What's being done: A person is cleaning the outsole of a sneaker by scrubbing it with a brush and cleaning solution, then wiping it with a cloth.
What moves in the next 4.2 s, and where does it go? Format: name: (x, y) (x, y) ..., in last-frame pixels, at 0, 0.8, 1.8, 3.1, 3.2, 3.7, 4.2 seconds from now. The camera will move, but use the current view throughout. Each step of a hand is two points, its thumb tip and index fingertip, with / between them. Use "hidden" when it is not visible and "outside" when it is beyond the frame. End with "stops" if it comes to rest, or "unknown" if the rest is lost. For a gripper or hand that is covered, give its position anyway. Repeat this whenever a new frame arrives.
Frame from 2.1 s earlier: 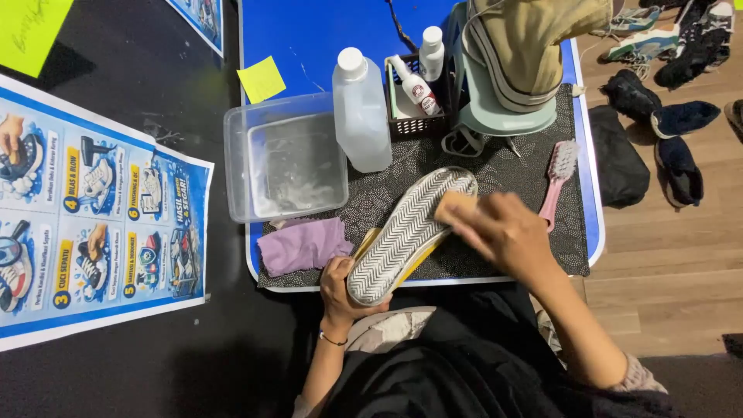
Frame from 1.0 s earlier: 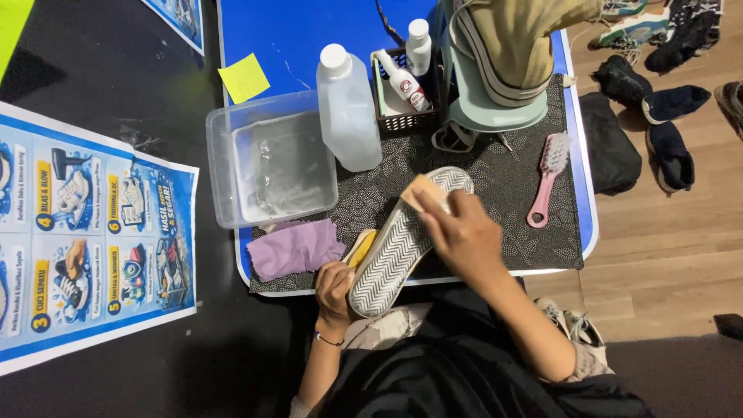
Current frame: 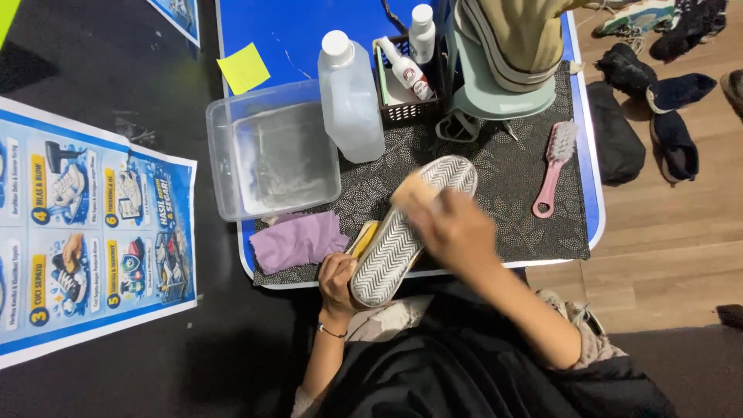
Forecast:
wooden scrub brush: (416, 197) (413, 189) (454, 216) (406, 218) (376, 258) (455, 167) (463, 172)
left hand: (376, 285)/(357, 263) (391, 295)/(348, 257) stops
right hand: (411, 212)/(421, 201) (409, 203)/(412, 188) (449, 235)/(445, 217) (410, 237)/(402, 224) (375, 277)/(363, 256) (442, 175)/(444, 159) (452, 185)/(455, 167)

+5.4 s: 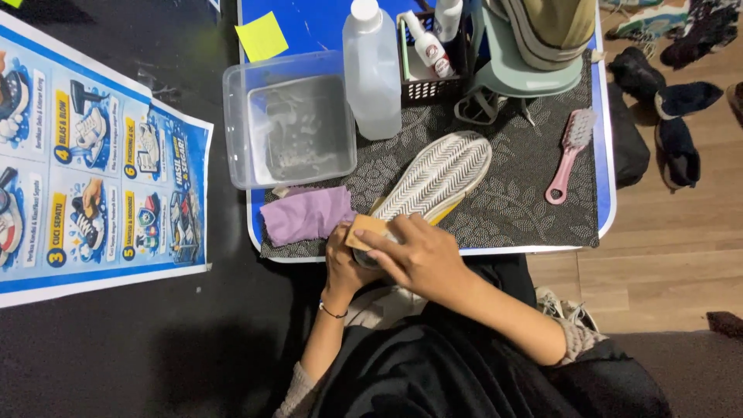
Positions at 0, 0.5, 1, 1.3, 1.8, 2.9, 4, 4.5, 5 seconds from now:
wooden scrub brush: (371, 235) (434, 193) (448, 193) (518, 166) (530, 167) (529, 181) stops
purple cloth: (306, 215) (306, 215) (306, 215) (306, 215) (306, 215) (305, 250) (374, 226) (440, 193) (372, 242)
left hand: (389, 252)/(357, 223) (398, 254)/(362, 231) (399, 259)/(362, 227) (397, 257)/(359, 219) (405, 273)/(356, 213) (283, 282)/(279, 274) (402, 259)/(367, 218) (404, 254)/(370, 213) (394, 244)/(373, 216)
right hand: (371, 252)/(362, 234) (438, 208)/(435, 196) (445, 211)/(442, 192) (536, 158)/(520, 150) (525, 183)/(544, 170) (481, 235)/(508, 210) (374, 261)/(362, 236) (453, 207)/(441, 191) (377, 271)/(368, 259)

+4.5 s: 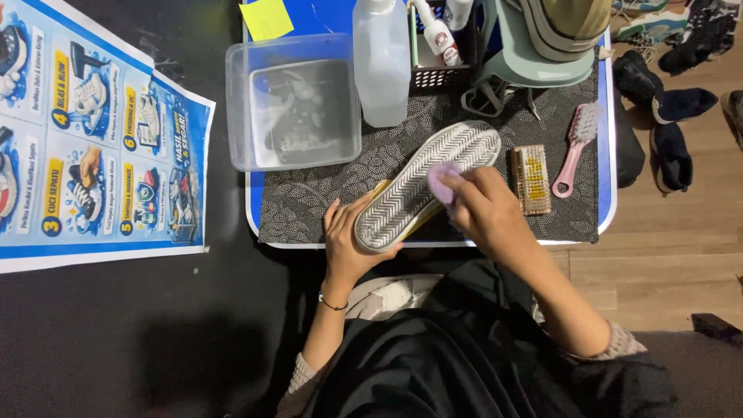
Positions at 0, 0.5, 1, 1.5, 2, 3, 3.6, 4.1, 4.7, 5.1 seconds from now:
purple cloth: (445, 182) (376, 228) (410, 190) (516, 125) (432, 143) (445, 180) (444, 131) (460, 153) (453, 145) (441, 130)
right hand: (457, 198)/(446, 181) (379, 259)/(370, 246) (416, 217)/(395, 199) (517, 153)/(513, 131) (425, 164)/(418, 160) (450, 207)/(443, 197) (451, 147)/(442, 142) (478, 171)/(460, 166) (469, 167)/(454, 165) (438, 149)/(422, 135)

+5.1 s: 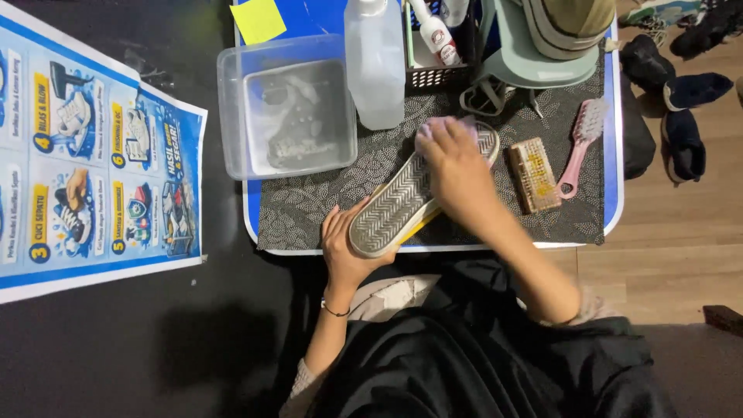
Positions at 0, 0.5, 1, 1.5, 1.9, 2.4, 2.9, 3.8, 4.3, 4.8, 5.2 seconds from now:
yellow sneaker with herringbone sole: (414, 192) (425, 184) (426, 180) (425, 187) (421, 194) (425, 193) (426, 199) (420, 193) stops
purple cloth: (435, 134) (371, 229) (392, 182) (367, 248) (426, 191) (443, 213) (453, 174) (435, 160) (446, 171) stops
left hand: (402, 246)/(369, 205) (390, 235)/(368, 212) (393, 242)/(368, 208) (386, 238)/(372, 208) (403, 251)/(371, 206) (407, 255)/(375, 209) (402, 250)/(379, 213) (407, 255)/(374, 207) stops
right hand: (433, 152)/(417, 137) (372, 256)/(358, 251) (383, 211)/(368, 198) (377, 260)/(370, 269) (447, 189)/(417, 176) (439, 233)/(436, 226) (442, 194)/(456, 158) (441, 168)/(434, 164) (439, 180)/(432, 183) (434, 184)/(436, 186) (440, 179)/(435, 184)

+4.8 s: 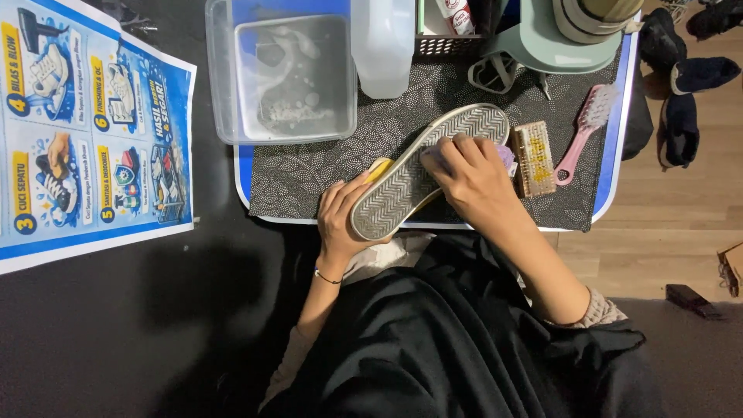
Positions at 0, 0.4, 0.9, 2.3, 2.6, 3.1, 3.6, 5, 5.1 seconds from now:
yellow sneaker with herringbone sole: (420, 172) (419, 171) (420, 169) (424, 162) (425, 164) (424, 159) (422, 155) (409, 161) (417, 153)
wooden scrub brush: (534, 159) (534, 159) (534, 159) (534, 159) (534, 159) (534, 159) (555, 148) (412, 132) (393, 164)
purple cloth: (447, 156) (445, 153) (448, 149) (406, 210) (585, 206) (587, 180) (586, 191) stops
left hand: (397, 233)/(371, 185) (399, 233)/(371, 184) (399, 234)/(370, 182) (396, 219)/(366, 172) (390, 216)/(366, 169) (390, 214)/(363, 165) (387, 209)/(361, 162) (386, 212)/(361, 162) (382, 214)/(358, 164)
right hand: (433, 163)/(435, 165) (440, 158)/(434, 163) (449, 157)/(433, 157) (412, 216)/(392, 206) (632, 185)/(648, 152) (523, 187)/(570, 183) (537, 147)/(566, 137) (399, 148)/(402, 140) (386, 180)/(383, 165)

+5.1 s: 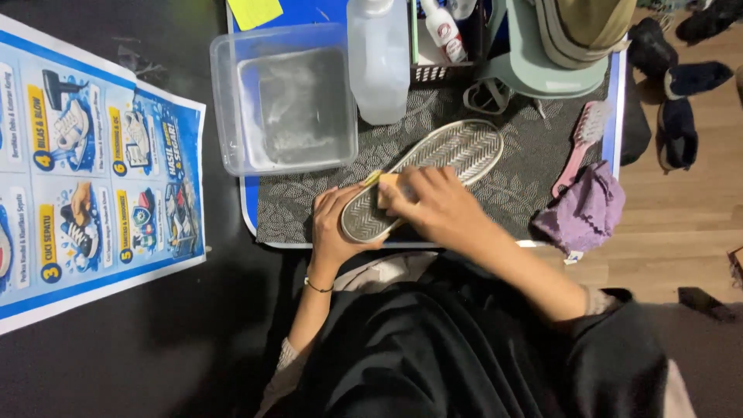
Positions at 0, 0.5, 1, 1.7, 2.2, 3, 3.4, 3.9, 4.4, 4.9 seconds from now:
wooden scrub brush: (397, 190) (414, 188) (398, 200) (417, 195) (379, 216) (363, 187) (419, 163) (420, 159) (531, 135) (535, 155)
right hand: (392, 206)/(388, 192) (414, 202)/(409, 195) (395, 214)/(390, 203) (413, 203)/(413, 195) (379, 226)/(371, 224) (362, 200)/(358, 199) (411, 178)/(411, 169) (414, 177)/(416, 169) (554, 132)/(549, 118) (588, 159)/(624, 117)

